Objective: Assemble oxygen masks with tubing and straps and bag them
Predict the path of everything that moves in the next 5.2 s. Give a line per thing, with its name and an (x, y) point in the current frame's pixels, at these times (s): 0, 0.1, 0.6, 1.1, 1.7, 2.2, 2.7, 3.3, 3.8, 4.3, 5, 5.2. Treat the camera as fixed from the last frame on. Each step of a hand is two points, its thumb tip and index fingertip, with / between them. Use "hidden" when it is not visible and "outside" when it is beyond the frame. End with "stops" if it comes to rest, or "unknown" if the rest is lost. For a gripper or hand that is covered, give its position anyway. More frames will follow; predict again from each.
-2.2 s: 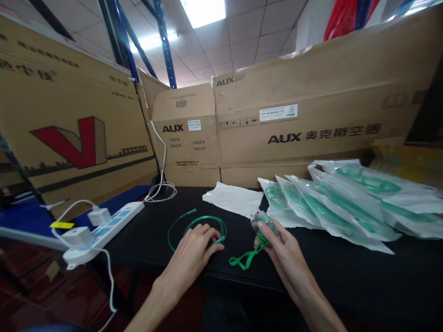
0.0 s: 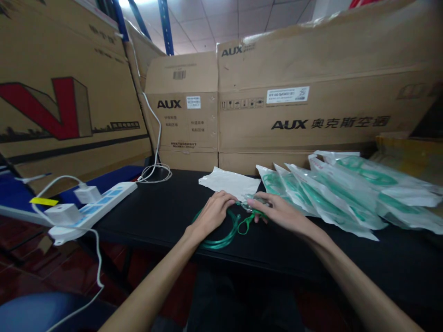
left hand: (235, 201)/(239, 204) (234, 199)/(239, 202) (236, 199)/(241, 201) (239, 202)/(242, 200) (238, 201)/(241, 202) (240, 204)/(241, 202) (240, 205)/(242, 206) (241, 204)/(243, 205) (240, 206)/(240, 211) (241, 204)/(242, 201) (240, 203)/(241, 204) (237, 201)/(238, 193)

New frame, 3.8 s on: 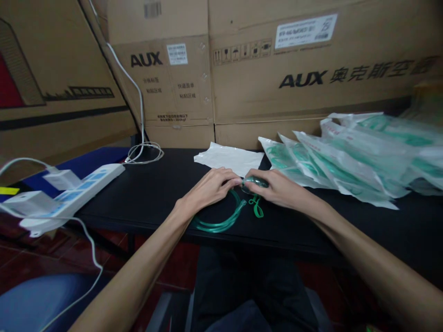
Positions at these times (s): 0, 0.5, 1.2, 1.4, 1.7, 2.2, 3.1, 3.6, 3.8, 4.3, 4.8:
clear oxygen mask with green strap: (255, 185) (256, 182) (255, 183) (255, 181) (256, 185) (251, 201) (251, 184) (267, 185) (270, 188) (267, 183) (285, 189)
coiled green tubing: (219, 210) (219, 211) (218, 212) (216, 210) (215, 203) (211, 203) (226, 172) (241, 194) (248, 217) (251, 209) (267, 220)
left hand: (242, 181)/(242, 187) (243, 179)/(243, 176) (241, 178)/(243, 179) (238, 175)/(239, 167) (232, 231)/(223, 220) (233, 212)/(231, 215) (241, 187)/(249, 182) (228, 169)/(231, 165) (242, 182)/(233, 146) (237, 181)/(241, 170) (244, 178)/(243, 168)
right hand: (245, 184)/(245, 187) (248, 174)/(247, 185) (246, 177)/(248, 184) (247, 176)/(247, 183) (244, 180)/(248, 188) (238, 184)/(246, 196) (245, 167)/(242, 170) (256, 173)/(255, 172) (256, 184)/(248, 179) (266, 167)/(261, 175) (282, 175)/(286, 180)

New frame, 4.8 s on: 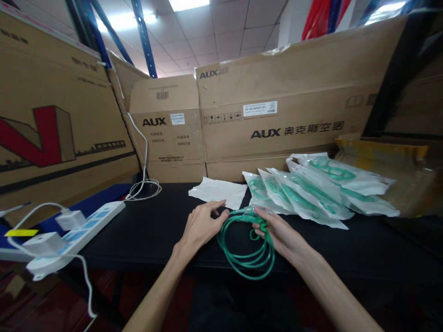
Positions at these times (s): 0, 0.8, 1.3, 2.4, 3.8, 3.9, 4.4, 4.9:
clear oxygen mask with green strap: (256, 219) (273, 228) (270, 225) (260, 217) (239, 213) (238, 213) (234, 223) (240, 223)
coiled green tubing: (246, 245) (259, 266) (254, 254) (243, 240) (234, 241) (233, 241) (230, 246) (231, 246)
white and clear pouch: (219, 193) (221, 196) (219, 200) (207, 208) (210, 205) (210, 207) (210, 205) (221, 210)
left hand: (228, 211)/(227, 202) (221, 214)/(223, 215) (224, 214)/(225, 210) (226, 210)/(224, 213) (234, 211)/(233, 208) (234, 213)/(235, 207) (232, 217)/(235, 213) (238, 215)/(239, 213)
right hand: (252, 207)/(258, 211) (271, 221)/(266, 221) (266, 216)/(269, 221) (251, 207)/(258, 206) (233, 207)/(233, 206) (235, 208)/(231, 209) (230, 213)/(227, 213) (238, 224)/(234, 214)

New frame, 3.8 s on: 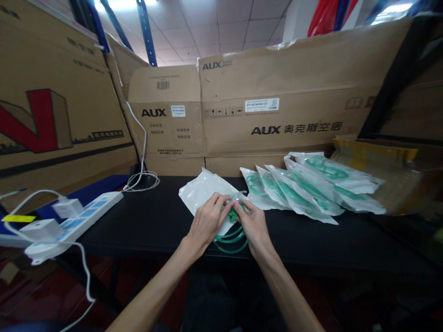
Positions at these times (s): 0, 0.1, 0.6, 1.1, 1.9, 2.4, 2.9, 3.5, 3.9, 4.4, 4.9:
clear oxygen mask with green strap: (237, 206) (236, 206) (232, 215) (238, 216) (236, 216) (234, 216) (234, 219) (230, 206) (219, 198) (222, 202) (220, 196)
coiled green tubing: (231, 232) (230, 232) (227, 237) (228, 237) (228, 234) (226, 229) (225, 230) (225, 215) (214, 210) (218, 213) (216, 209)
white and clear pouch: (209, 197) (208, 200) (209, 197) (220, 203) (213, 203) (216, 205) (215, 207) (220, 202) (208, 197) (217, 204) (217, 202)
left hand: (232, 204)/(232, 201) (232, 206)/(233, 200) (231, 209)/(233, 206) (236, 208)/(237, 206) (234, 211)/(236, 208) (231, 212)/(234, 209) (237, 218)/(238, 215) (241, 223)/(243, 220) (240, 224)/(242, 222) (239, 222)/(240, 220) (238, 228)/(242, 226)
right hand: (232, 200)/(231, 199) (234, 201)/(229, 202) (228, 206)/(225, 206) (236, 216)/(232, 207) (240, 215)/(234, 209) (235, 214)/(229, 211) (232, 228)/(231, 227) (237, 225)/(234, 217) (230, 221)/(226, 219) (231, 221)/(223, 216) (227, 219)/(224, 219)

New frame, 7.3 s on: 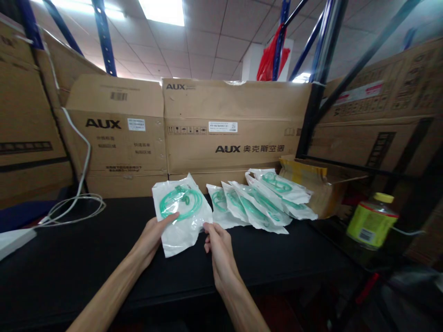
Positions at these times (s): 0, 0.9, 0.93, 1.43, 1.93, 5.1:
clear oxygen mask with green strap: (184, 196) (192, 206) (192, 205) (233, 167) hidden hidden
coiled green tubing: (181, 203) (189, 212) (189, 212) (231, 171) hidden hidden
white and clear pouch: (182, 214) (193, 225) (193, 225) (236, 181) (282, 174) (289, 188)
left hand: (183, 213)/(182, 212) (188, 222)/(191, 217) (188, 221)/(191, 217) (190, 203)/(197, 208) (268, 198)/(275, 193) (227, 199)/(222, 197)
right hand: (205, 221)/(207, 229) (219, 216)/(210, 212) (219, 216)/(210, 212) (266, 177)/(255, 171) (309, 177)/(286, 174) (274, 241)/(283, 209)

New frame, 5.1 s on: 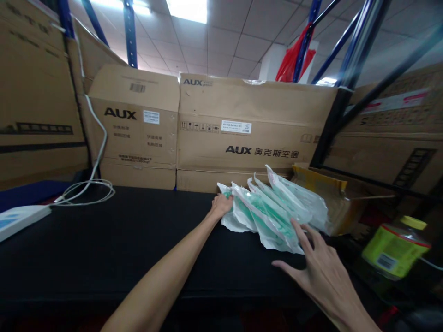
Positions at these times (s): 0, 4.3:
left hand: (232, 200)/(227, 197) outside

